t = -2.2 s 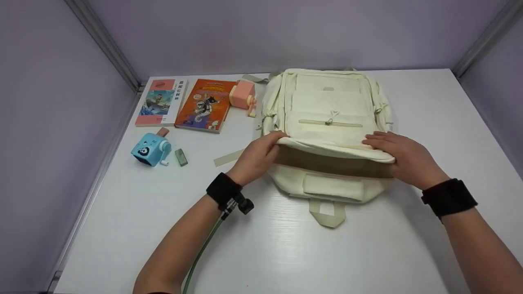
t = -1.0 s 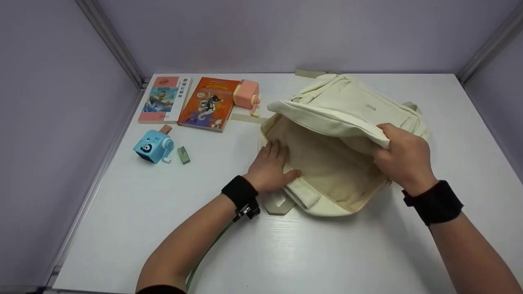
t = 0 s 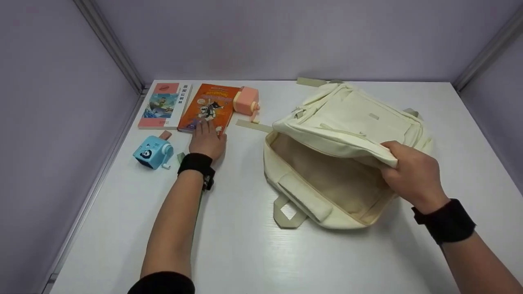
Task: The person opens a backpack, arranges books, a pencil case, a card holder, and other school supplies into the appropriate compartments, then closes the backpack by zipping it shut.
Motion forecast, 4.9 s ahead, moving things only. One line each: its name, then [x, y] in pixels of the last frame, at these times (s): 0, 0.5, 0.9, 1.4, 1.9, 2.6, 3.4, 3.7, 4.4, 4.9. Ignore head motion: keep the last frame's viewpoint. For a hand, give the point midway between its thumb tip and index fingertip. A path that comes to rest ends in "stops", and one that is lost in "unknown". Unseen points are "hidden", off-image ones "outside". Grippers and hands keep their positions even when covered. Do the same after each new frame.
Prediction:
orange book: [210, 109] [211, 118] [215, 130] [222, 148] [223, 148] [230, 158] [231, 157] [230, 155] [219, 157] [257, 169]
left hand: [220, 126] [227, 137] [235, 150] [242, 173] [228, 160] [224, 171] [213, 164] [209, 160] [196, 154] [232, 161]

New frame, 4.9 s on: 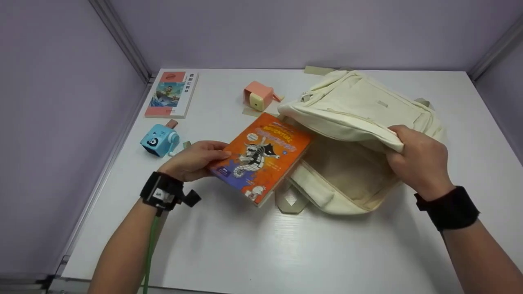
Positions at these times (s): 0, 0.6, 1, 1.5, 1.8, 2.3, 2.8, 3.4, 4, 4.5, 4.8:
orange book: [261, 158] [316, 160] [322, 154] [327, 152] stops
pink and white book: [172, 95] [172, 95] [172, 95] [172, 95] [172, 95] [172, 95] [172, 95] [172, 95] [172, 92] [190, 94] [200, 97]
left hand: [236, 149] [291, 145] [305, 135] [311, 123] [311, 126] [311, 126] [294, 136] [203, 106] [193, 110] [215, 111] [226, 115]

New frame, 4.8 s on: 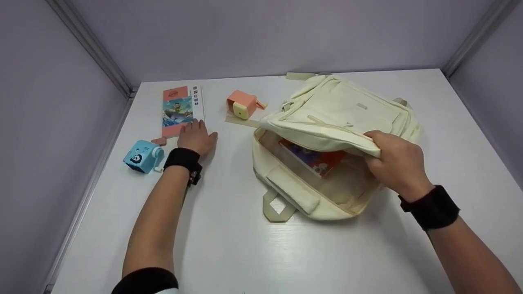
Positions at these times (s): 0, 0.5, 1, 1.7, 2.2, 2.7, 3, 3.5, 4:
pink and white book: [182, 110] [198, 123] [205, 136] [209, 149] [207, 150] [208, 150] [207, 149] [207, 148] [193, 144]
left hand: [210, 127] [229, 141] [236, 158] [226, 169] [206, 165] [201, 165] [199, 165] [186, 156] [174, 149]

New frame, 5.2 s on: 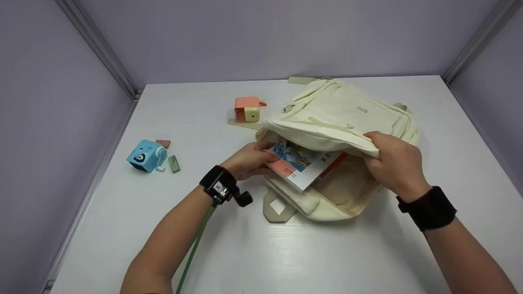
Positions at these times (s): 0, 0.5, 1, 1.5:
pink and white book: [302, 163] [312, 160] stops
left hand: [279, 149] [296, 140] [294, 138] [288, 137]

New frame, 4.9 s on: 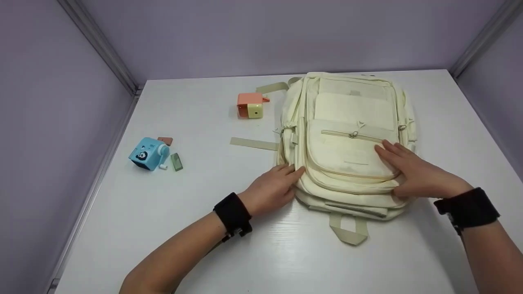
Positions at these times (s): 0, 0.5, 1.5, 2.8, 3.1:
left hand: [299, 176] [279, 141] [280, 133] stops
right hand: [386, 168] [351, 148] [294, 137] stops

